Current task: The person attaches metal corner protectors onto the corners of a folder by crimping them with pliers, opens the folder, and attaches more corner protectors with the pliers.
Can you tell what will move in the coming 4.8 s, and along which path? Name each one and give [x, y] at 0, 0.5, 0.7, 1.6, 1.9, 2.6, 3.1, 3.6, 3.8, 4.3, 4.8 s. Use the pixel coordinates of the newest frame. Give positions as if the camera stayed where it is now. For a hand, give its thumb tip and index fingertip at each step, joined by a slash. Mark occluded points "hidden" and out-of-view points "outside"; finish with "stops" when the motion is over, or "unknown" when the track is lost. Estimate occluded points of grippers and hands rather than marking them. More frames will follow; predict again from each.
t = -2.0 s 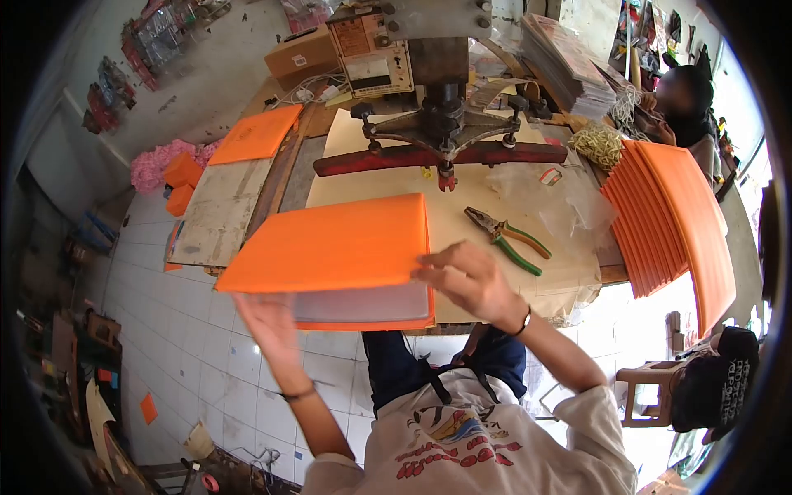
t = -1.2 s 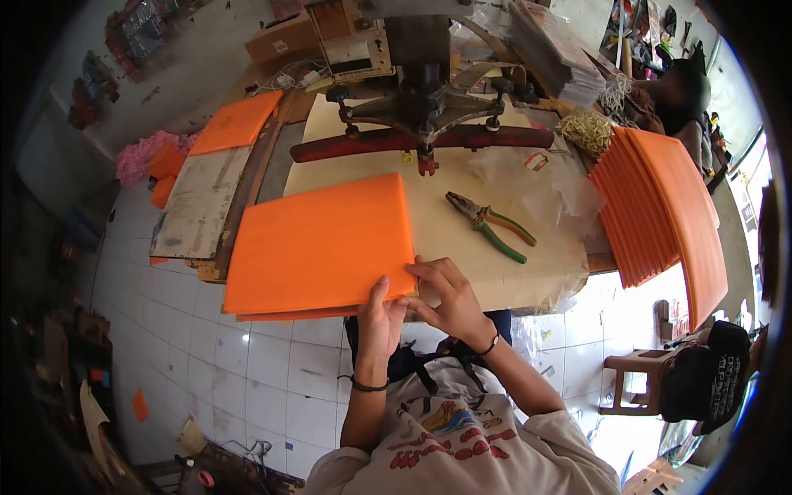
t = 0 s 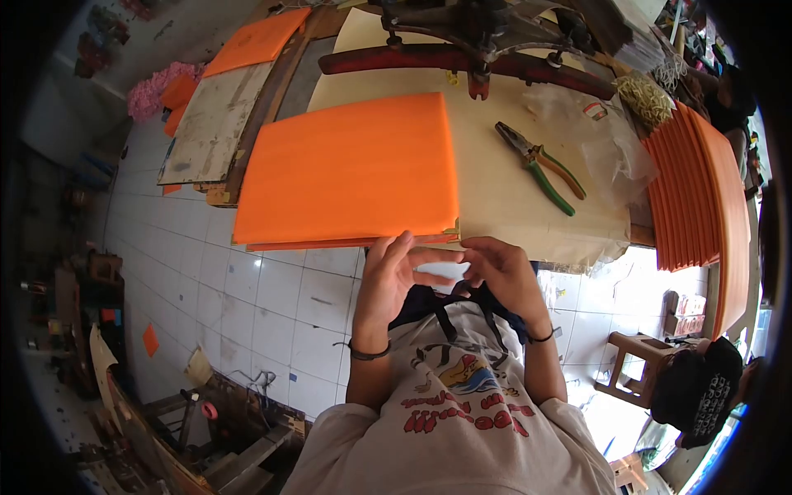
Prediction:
orange folder: [350, 173] [355, 175] [353, 174] [365, 176] [365, 176] [361, 182] [357, 183] [359, 183] [361, 183] [352, 182] [331, 181]
green-handled pliers: [532, 156] [532, 156] [532, 156] [532, 156] [532, 156] [532, 156] [532, 156] [532, 156] [532, 156] [532, 156] [535, 176]
gold metal corner protector: [453, 229] [454, 234] [453, 231] [453, 231] [453, 231] [438, 258] [432, 259] [434, 258] [432, 261] [434, 250] [383, 257]
gold metal corner protector: hidden hidden hidden [263, 231] [263, 231] [253, 220] [250, 223] [252, 223] [253, 219] [244, 226] hidden
left hand: [401, 227]/[429, 216] [368, 240]/[385, 242] [378, 241]/[385, 236] [396, 241]/[388, 225] [392, 241]/[381, 222] [373, 242]/[388, 238] [373, 246]/[387, 240] [373, 244]/[388, 242] [371, 244]/[387, 242] [368, 236]/[387, 249] [339, 230]/[340, 222]
right hand: [476, 258]/[465, 247] [453, 247]/[444, 244] [450, 245]/[442, 245] [475, 342]/[477, 340] [462, 257]/[462, 248] [442, 272]/[446, 267] [432, 276]/[446, 255] [428, 275]/[447, 257] [427, 277]/[445, 258] [535, 196]/[551, 181] [551, 203]/[556, 200]

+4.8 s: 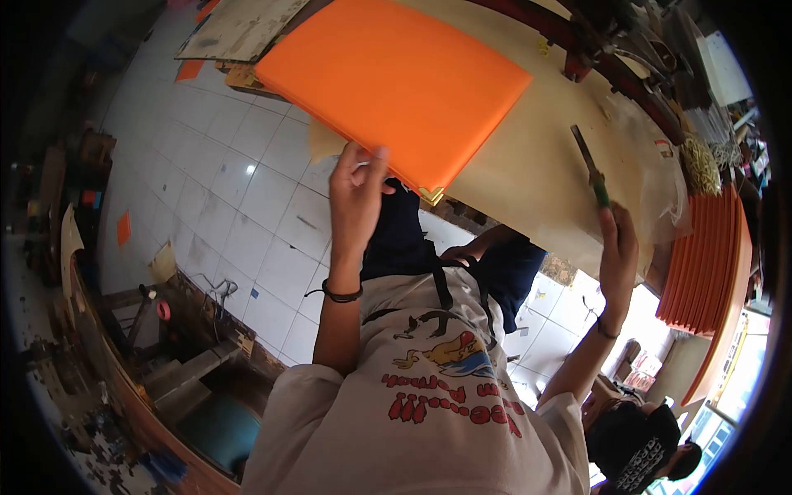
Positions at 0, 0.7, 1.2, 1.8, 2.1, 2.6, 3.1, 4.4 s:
orange folder: [394, 89] [381, 96] [377, 97] [423, 15] [420, 14] [432, 31] [382, 74] [407, 103]
green-handled pliers: [595, 177] [464, 265] [460, 263] [486, 254] [485, 246] [495, 252] [506, 248] [524, 258]
gold metal corner protector: [432, 194] [405, 195] [407, 181] outside outside outside [493, 126] [554, 78]
left hand: [384, 146]/[384, 140] [369, 142]/[362, 132] [367, 137]/[336, 117] [519, 46]/outside [514, 18]/outside outside [299, 48]/[319, 36] [337, 190]/[316, 166]
right hand: [606, 210]/[605, 210] [470, 306]/[458, 289] [463, 310]/[452, 285] [480, 298]/[472, 276] [480, 292]/[472, 267] [487, 297]/[480, 273] [499, 292]/[494, 276] [519, 307]/[517, 303]

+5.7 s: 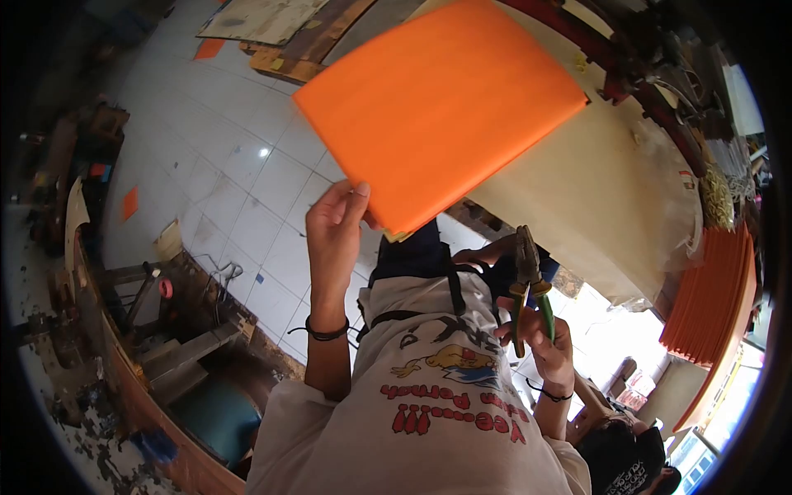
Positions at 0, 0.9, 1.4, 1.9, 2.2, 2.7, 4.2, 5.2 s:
orange folder: [437, 114] [421, 111] [416, 111] [413, 117] stops
green-handled pliers: [530, 286] [473, 302] [469, 288] [459, 284] [458, 284] [459, 282] [461, 283] [467, 287]
gold metal corner protector: [396, 236] [411, 223] [412, 224] [411, 223] [419, 224] [417, 223] [421, 226] [431, 232]
left hand: [369, 185]/[376, 183] [396, 203]/[403, 197] [398, 210]/[404, 202] [399, 211]/[406, 200] [401, 211]/[406, 203] [400, 209]/[408, 200] [468, 321]/[476, 289] [491, 322]/[496, 293]
right hand: [538, 336]/[513, 330] [476, 339]/[468, 334] [472, 334]/[458, 295] [467, 332]/[446, 299] [469, 332]/[445, 300] [475, 334]/[448, 298] [460, 319]/[459, 302] [470, 327]/[456, 298]

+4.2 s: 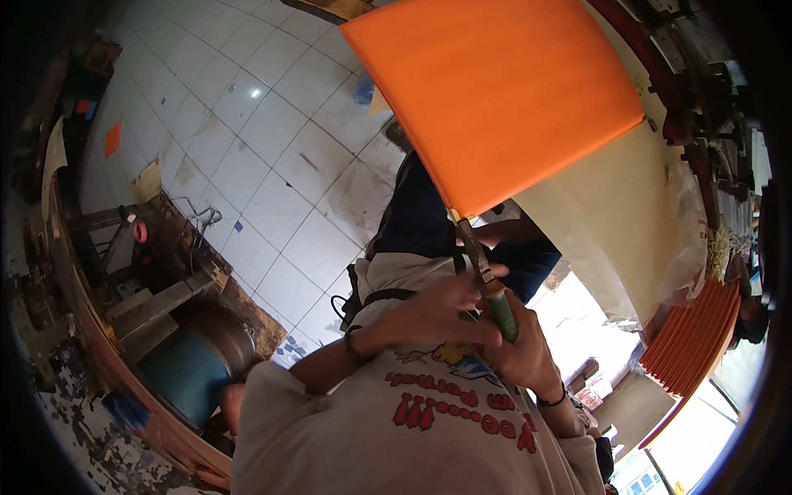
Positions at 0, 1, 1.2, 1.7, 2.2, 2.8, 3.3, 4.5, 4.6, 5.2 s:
gold metal corner protector: [455, 215] [460, 220] [457, 218] [458, 219] [461, 222] [462, 222] [460, 223] [456, 226] [454, 225] [451, 233]
left hand: [498, 332]/[505, 295] [515, 332]/[521, 301] [508, 317]/[505, 270] [437, 211]/[434, 186] [449, 213]/[436, 175] [449, 213]/[437, 174] [449, 214]/[437, 176] [474, 280]/[457, 253] [505, 330]/[507, 287] [513, 335]/[513, 328]
right hand: [485, 325]/[484, 305] [487, 329]/[477, 297] [493, 331]/[488, 299] [492, 337]/[477, 302] [500, 339]/[481, 304] [510, 333]/[485, 314] [495, 336]/[476, 308] [492, 326]/[492, 307] [493, 331]/[490, 303] [489, 340]/[494, 287]

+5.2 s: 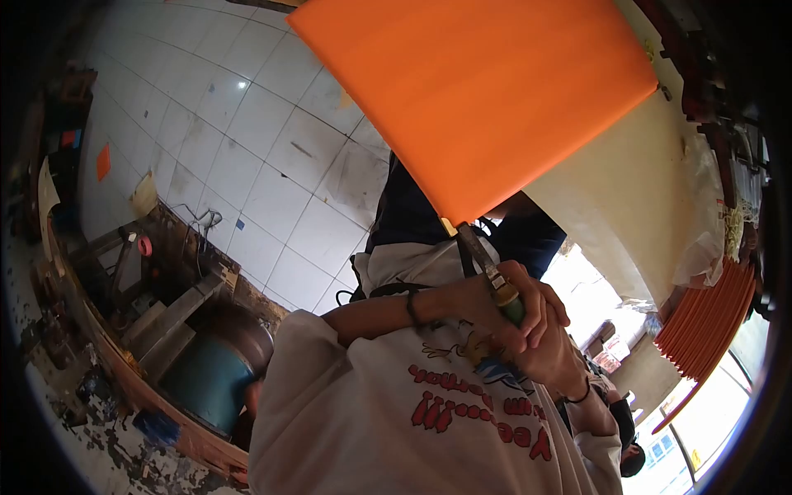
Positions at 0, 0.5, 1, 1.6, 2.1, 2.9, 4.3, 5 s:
orange folder: [473, 87] [473, 87] [473, 87] [512, 69] [513, 67] [514, 33] [532, 58] [517, 46]
green-handled pliers: [502, 291] [501, 290] [497, 292] [572, 260] [587, 155] [601, 271] [561, 267] [680, 192]
gold metal corner protector: [450, 228] [452, 228] [448, 223] [450, 224] [516, 250] [597, 176] [600, 205] [601, 205]
left hand: [521, 348]/[520, 338] [527, 323]/[517, 333] [520, 338]/[537, 316] [379, 141]/[397, 47] [408, 193]/[390, 117] [503, 175]/[521, 109] [496, 194]/[515, 143] [520, 287]/[528, 260]
right hand: [498, 342]/[501, 283] [497, 327]/[498, 267] [494, 329]/[502, 267] [543, 298]/[552, 248] [556, 225]/[570, 224] [569, 319]/[580, 295] [528, 248]/[538, 237] [624, 212]/[629, 228]

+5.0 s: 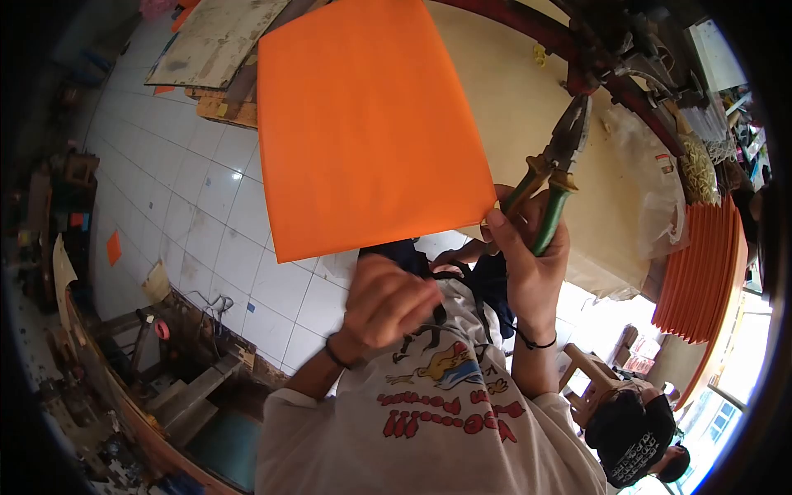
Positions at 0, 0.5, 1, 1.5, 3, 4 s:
orange folder: [365, 130] [368, 140] [368, 149] stops
green-handled pliers: [553, 171] [543, 244] [511, 299] [487, 293] [492, 282] [500, 281]
left hand: [437, 300]/[425, 274] [446, 207]/[466, 205] stops
right hand: [496, 212]/[513, 223] [518, 287]/[521, 275] [500, 354]/[488, 322] [489, 347]/[472, 319] [481, 332]/[467, 299] [489, 335]/[479, 293]

